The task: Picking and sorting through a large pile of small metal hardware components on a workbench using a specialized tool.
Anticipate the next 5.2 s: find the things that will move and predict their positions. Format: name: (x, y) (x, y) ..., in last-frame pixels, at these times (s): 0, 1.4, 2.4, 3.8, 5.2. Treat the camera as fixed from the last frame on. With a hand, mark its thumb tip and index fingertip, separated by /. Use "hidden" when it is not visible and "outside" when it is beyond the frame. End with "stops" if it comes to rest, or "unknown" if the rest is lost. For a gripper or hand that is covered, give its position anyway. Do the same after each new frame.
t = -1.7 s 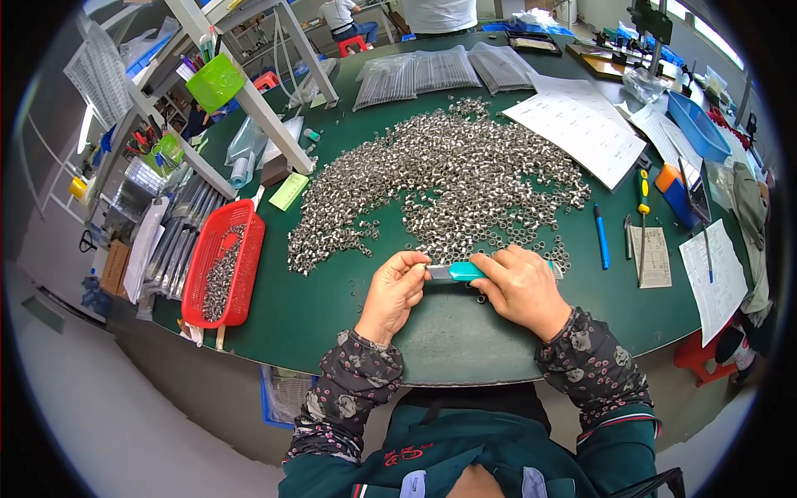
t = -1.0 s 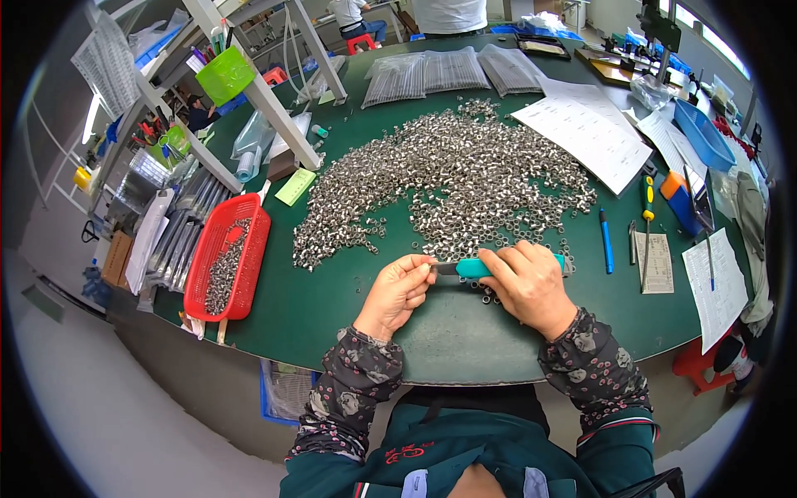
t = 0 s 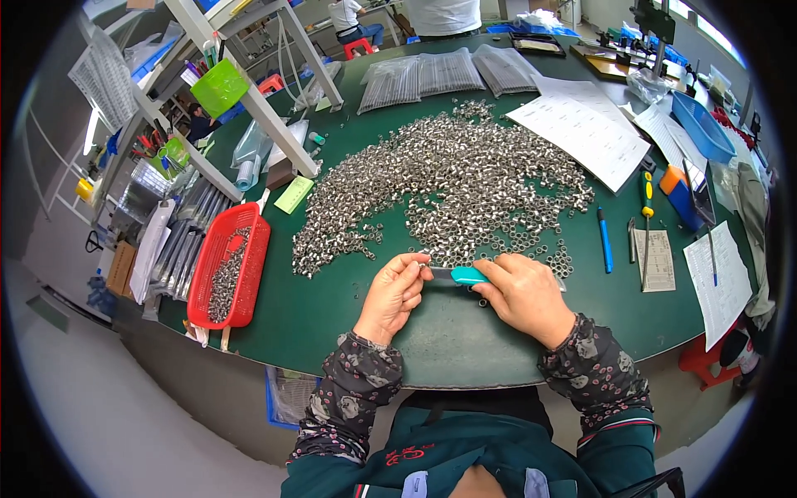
left hand: (415, 263)/(425, 259) (418, 265)/(427, 268) (425, 270)/(428, 261) (433, 275)/(428, 270) (423, 268)/(429, 262)
right hand: (479, 291)/(482, 272) (483, 284)/(486, 261) (479, 288)/(482, 273) (486, 278)/(490, 252) (477, 291)/(478, 274)

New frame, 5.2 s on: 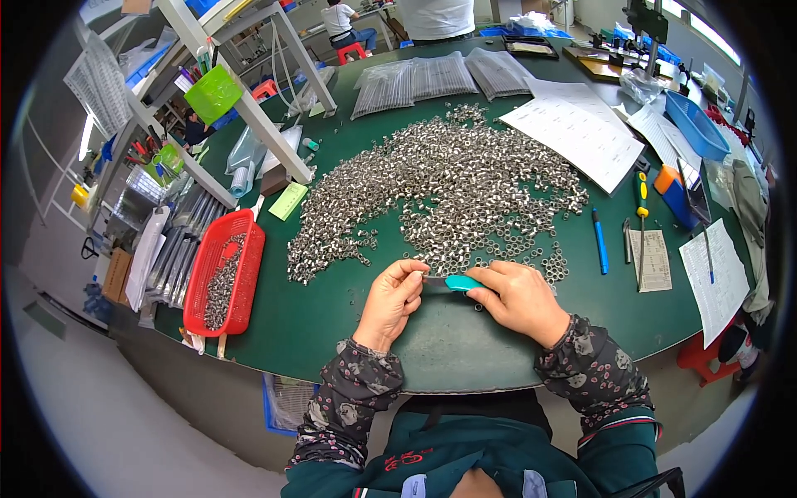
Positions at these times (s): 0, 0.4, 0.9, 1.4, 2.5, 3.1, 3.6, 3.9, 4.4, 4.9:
small metal ring: (425, 274) (423, 275) (424, 275) (422, 275) (425, 294) (427, 288) (423, 271) (425, 274) (425, 276) (419, 270)
left hand: (418, 273)/(424, 267) (417, 273)/(425, 269) (417, 272)/(425, 270) (415, 269)/(425, 274) (421, 279)/(426, 296) (422, 279)/(430, 290) (419, 275)/(419, 265) (421, 277)/(421, 270) (419, 276)/(423, 269) (411, 270)/(418, 265)
right hand: (473, 295)/(474, 279) (472, 295)/(474, 276) (474, 294)/(475, 273) (475, 295)/(474, 272) (485, 296)/(478, 274) (494, 283)/(482, 266) (473, 294)/(472, 276) (473, 295)/(470, 281) (475, 293)/(475, 273) (480, 291)/(479, 265)

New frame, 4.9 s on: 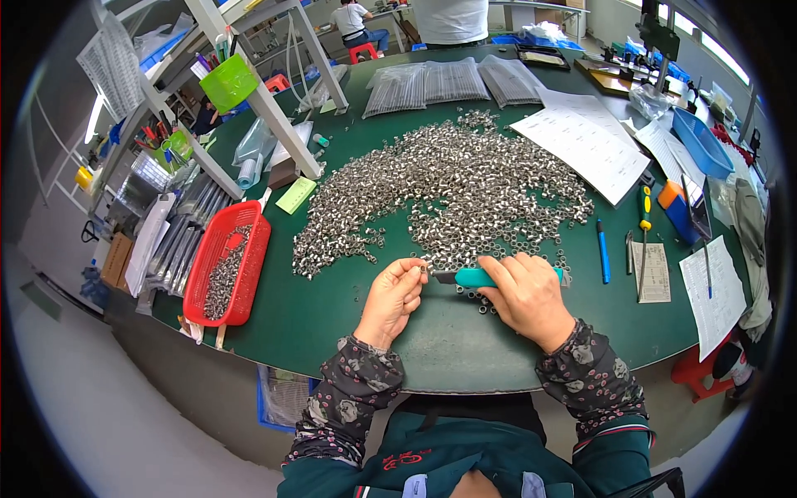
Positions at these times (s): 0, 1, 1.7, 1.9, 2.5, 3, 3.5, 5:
right hand: (485, 294)/(486, 268) (475, 298)/(480, 284) (475, 300)/(481, 281) (476, 299)/(481, 280) (479, 295)/(483, 274) (477, 298)/(481, 284) (480, 294)/(485, 275) (485, 287)/(490, 268)

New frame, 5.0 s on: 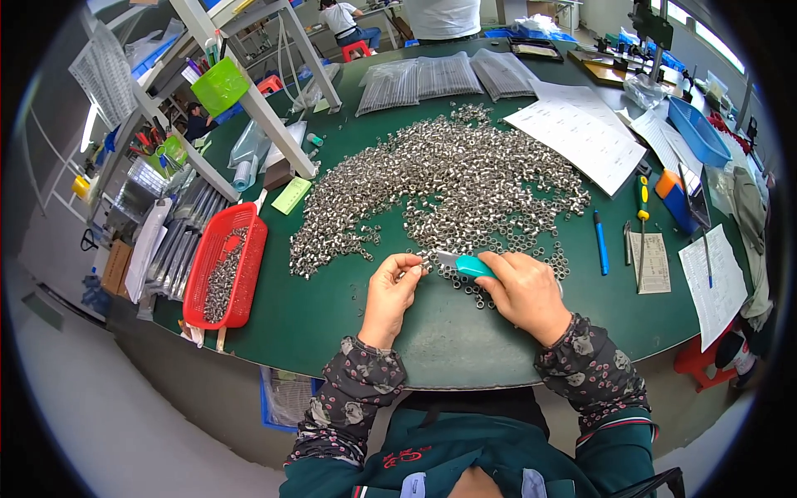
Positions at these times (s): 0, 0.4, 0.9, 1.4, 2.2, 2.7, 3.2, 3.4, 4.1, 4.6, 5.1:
teal utility knife: (477, 266) (468, 279) (471, 268) (467, 276) (477, 260) (481, 259) (472, 271) (468, 277) stops
left hand: (420, 268)/(420, 260) (421, 269)/(422, 261) (417, 267)/(418, 257) (421, 270)/(420, 261) (414, 270)/(416, 262) (452, 290)/(441, 285) (413, 268)/(417, 264) (410, 267)/(417, 258) (419, 266)/(425, 266) stops
right hand: (481, 282)/(486, 263) (474, 291)/(478, 276) (476, 283)/(481, 265) (473, 287)/(478, 276) (484, 274)/(488, 252) (485, 273)/(489, 250) (478, 285)/(482, 265) (474, 291)/(477, 271) stops

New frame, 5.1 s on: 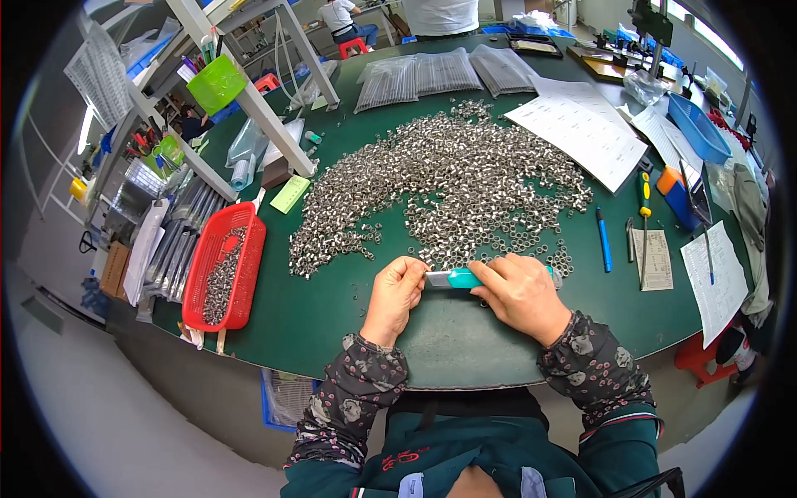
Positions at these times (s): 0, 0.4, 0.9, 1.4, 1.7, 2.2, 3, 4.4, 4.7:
left hand: (418, 261)/(426, 271) (419, 262)/(426, 276) (432, 272)/(435, 289) (431, 271)/(436, 282) (418, 262)/(424, 260) (421, 267)/(425, 260) stops
right hand: (478, 293)/(476, 270) (479, 295)/(477, 271) (495, 284)/(485, 268) (498, 282)/(487, 267) (485, 288)/(484, 267) (477, 290)/(475, 274) stops

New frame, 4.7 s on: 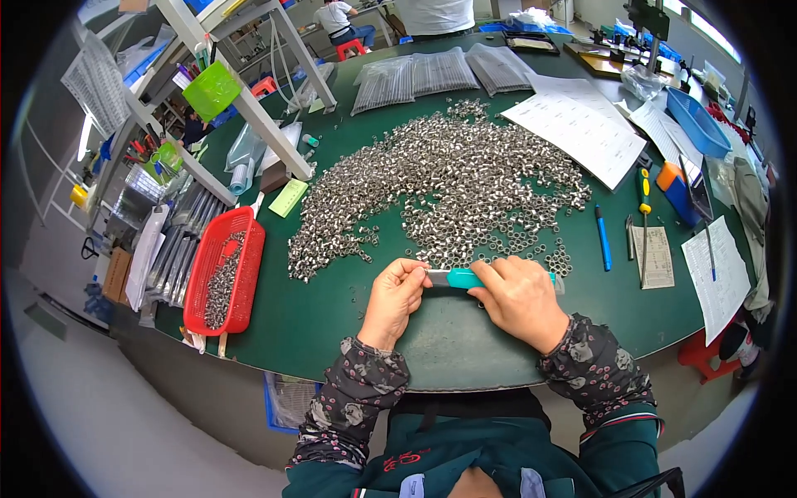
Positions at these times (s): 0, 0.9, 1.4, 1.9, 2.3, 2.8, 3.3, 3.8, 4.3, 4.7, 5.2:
teal utility knife: (468, 278) (472, 277) (470, 270) (485, 256) (483, 258) (470, 275) (468, 280) (465, 279) (467, 278) (467, 280) (474, 277)
small metal ring: hidden hidden hidden hidden hidden (418, 264) (425, 267) (424, 270) (423, 273) (424, 282) (434, 292)
left hand: (420, 269)/(426, 267) (420, 268)/(422, 261) (420, 271)/(426, 265) (445, 279)/(441, 273) (428, 266)/(425, 267) (411, 262)/(417, 260) (418, 265)/(423, 260) (414, 263)/(423, 267) (413, 261)/(423, 270) (415, 263)/(424, 279) (432, 277)/(435, 295)
right hand: (476, 294)/(479, 275) (476, 290)/(481, 274) (482, 283)/(485, 263) (489, 270)/(496, 248) (487, 273)/(494, 250) (477, 289)/(480, 269) (474, 292)/(475, 277) (473, 292)/(477, 276) (474, 293)/(477, 274) (477, 294)/(477, 272) (496, 278)/(486, 266)

